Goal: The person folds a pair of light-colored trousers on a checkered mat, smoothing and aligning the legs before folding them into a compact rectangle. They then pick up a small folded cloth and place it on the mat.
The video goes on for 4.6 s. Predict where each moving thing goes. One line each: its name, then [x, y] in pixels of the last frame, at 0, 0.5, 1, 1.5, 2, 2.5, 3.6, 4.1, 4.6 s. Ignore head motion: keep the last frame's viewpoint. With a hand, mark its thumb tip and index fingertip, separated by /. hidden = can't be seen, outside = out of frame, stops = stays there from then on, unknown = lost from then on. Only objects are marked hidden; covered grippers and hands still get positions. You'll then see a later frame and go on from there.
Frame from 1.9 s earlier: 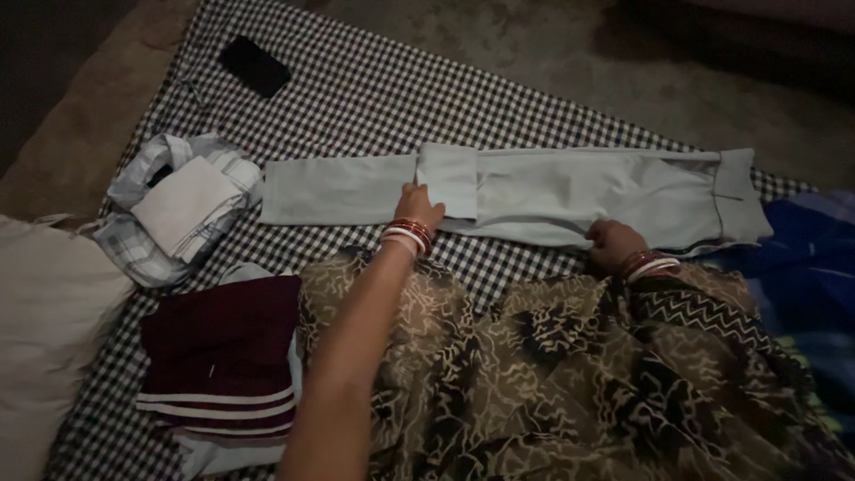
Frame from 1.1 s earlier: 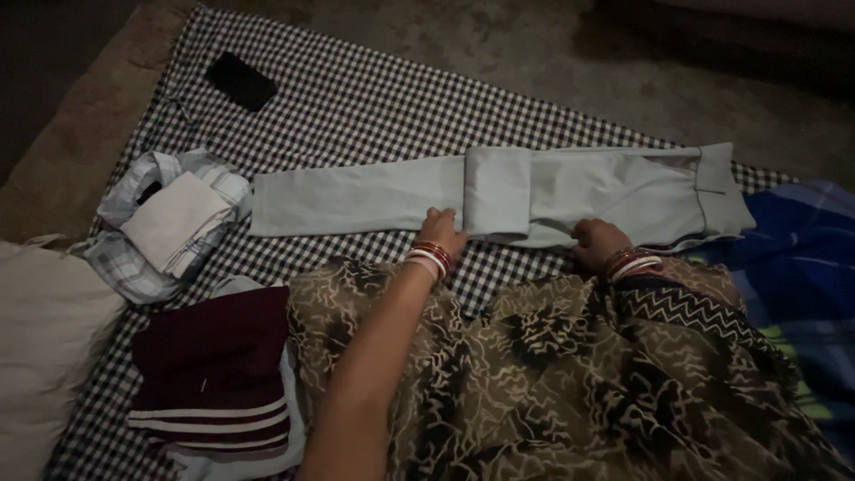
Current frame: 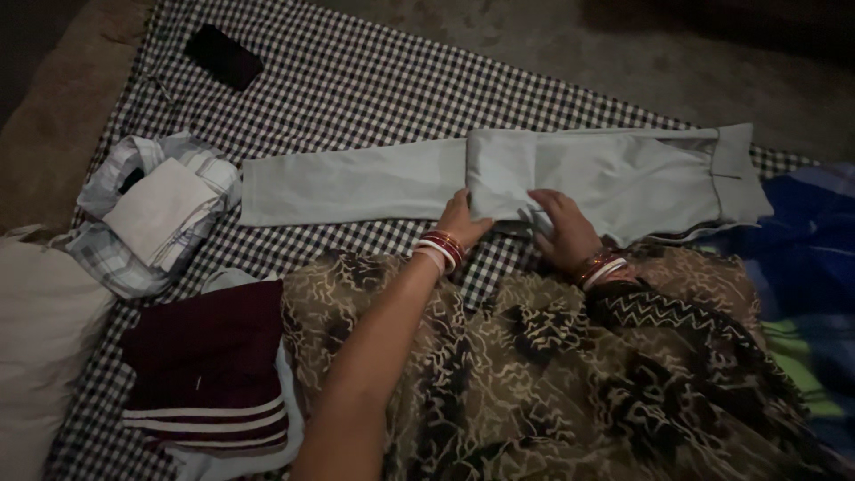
left hand: [493, 222]/[466, 186] [499, 217]/[488, 186] [500, 207]/[485, 180] [479, 230]/[468, 208] [475, 231]/[467, 206] [476, 229]/[469, 205] [450, 218]/[437, 210] [478, 238]/[465, 194] [487, 238]/[460, 195]
right hand: [539, 236]/[531, 193] [519, 258]/[501, 223] [514, 249]/[516, 203] [634, 194]/[659, 183] [560, 212]/[586, 189] [635, 191]/[634, 181] [559, 222]/[595, 193] [522, 224]/[542, 190] [527, 208]/[547, 179]

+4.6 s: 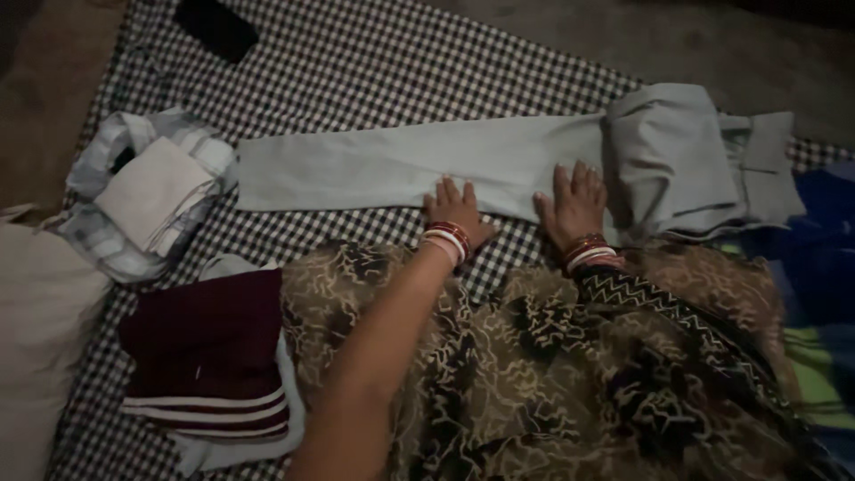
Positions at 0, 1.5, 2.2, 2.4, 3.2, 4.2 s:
left hand: [494, 228]/[466, 180] [374, 158]/[327, 138] [342, 175]/[311, 146] [288, 170]/[246, 157] [314, 188]/[274, 170] [300, 184]/[256, 181]

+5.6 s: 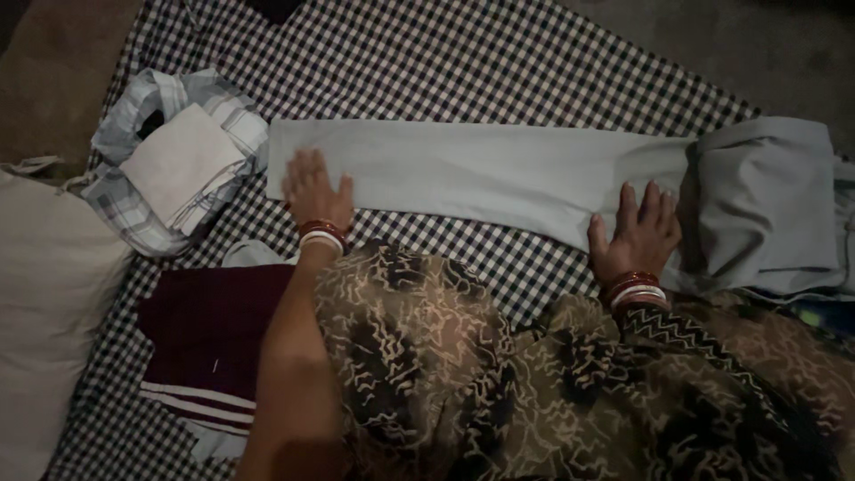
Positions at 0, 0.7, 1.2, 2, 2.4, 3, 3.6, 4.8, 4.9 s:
light grey trousers: [581, 186] [579, 183] [583, 183] [584, 180] [579, 177] [584, 180] [582, 181] [588, 178] [584, 168]
left hand: [348, 176]/[314, 147] [468, 223]/[453, 186] [453, 229]/[433, 198] [499, 172]/[469, 137] [480, 190]/[468, 159] [466, 197]/[448, 172] [463, 203]/[446, 181] [464, 233]/[446, 214] [472, 241]/[458, 211]
right hand: [598, 218]/[629, 186] [592, 219]/[624, 187] [594, 216]/[625, 184] [596, 211]/[628, 179] [595, 214]/[628, 182] [659, 209]/[686, 210] [606, 227]/[656, 194] [804, 250]/[819, 249] [791, 237]/[799, 234]

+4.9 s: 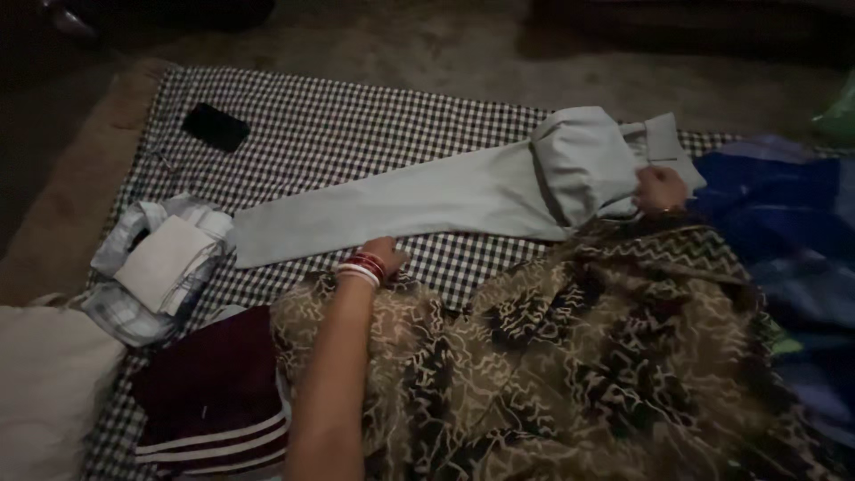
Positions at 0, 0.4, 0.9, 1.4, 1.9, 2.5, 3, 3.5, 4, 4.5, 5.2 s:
left hand: [405, 253]/[392, 238] [450, 273]/[433, 257] [467, 299]/[449, 276] [501, 299]/[484, 278] [477, 301]/[459, 297] [471, 300]/[456, 289] [468, 290]/[458, 280] [473, 271]/[463, 265] [507, 244]/[504, 213] [506, 243]/[500, 212] [386, 228]/[347, 226]
right hand: [629, 184]/[637, 183] [612, 171]/[612, 174] [619, 170]/[638, 171] [636, 173]/[661, 167] [613, 182]/[628, 188] [485, 221]/[480, 208] [562, 194]/[561, 197] [523, 225]/[528, 217] [518, 220]/[526, 213] [520, 207]/[525, 201] [521, 207]/[525, 202]

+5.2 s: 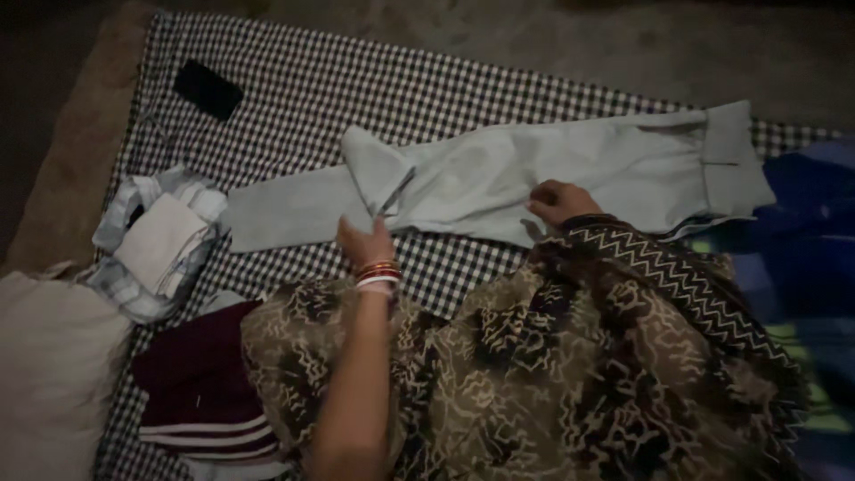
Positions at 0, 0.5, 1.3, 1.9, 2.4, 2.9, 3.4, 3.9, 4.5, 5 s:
light grey trousers: [497, 183] [500, 186] [498, 190] [501, 194] [486, 191] [483, 194] [479, 196] [478, 211] [467, 204] [470, 206]
left hand: [381, 219]/[339, 216] [437, 232]/[414, 205] [389, 219]/[344, 205] [341, 212]/[340, 212] [219, 243]/[219, 249] [254, 233]/[261, 242] [224, 235]/[219, 229] [226, 241]/[215, 244] [223, 241]/[179, 236] [281, 235]/[240, 236]
right hand: [529, 204]/[537, 195] [531, 207]/[539, 199] [530, 211]/[538, 204] [541, 193]/[553, 171] [534, 184]/[554, 166] [525, 184]/[541, 175] [530, 188]/[540, 179] [531, 196]/[544, 188] stops

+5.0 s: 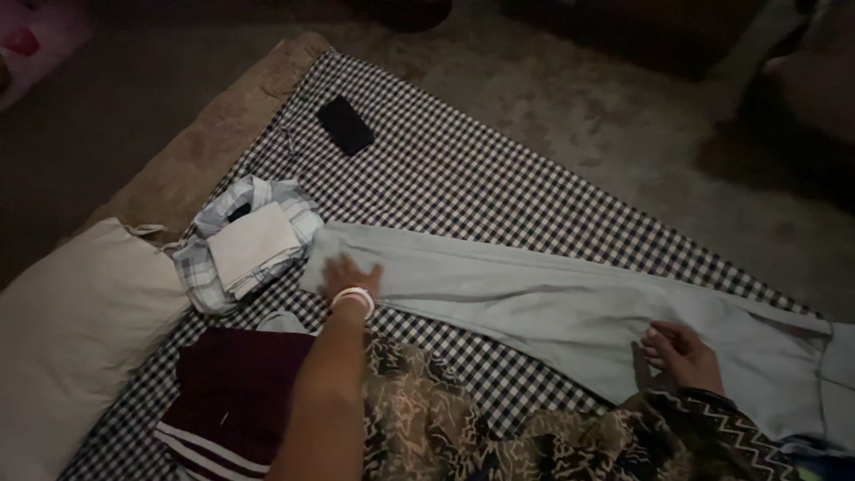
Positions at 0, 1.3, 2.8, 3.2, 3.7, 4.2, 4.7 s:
left hand: [380, 267]/[341, 252] [355, 245]/[357, 224] [332, 253]/[330, 255] [343, 257]/[326, 257] [443, 286]/[425, 268] [444, 295]/[429, 279] [452, 298]/[436, 281]
right hand: [655, 332]/[657, 327] [653, 331]/[655, 324] [631, 337]/[639, 335] [634, 337]/[641, 331] [654, 335]/[662, 329] outside outside

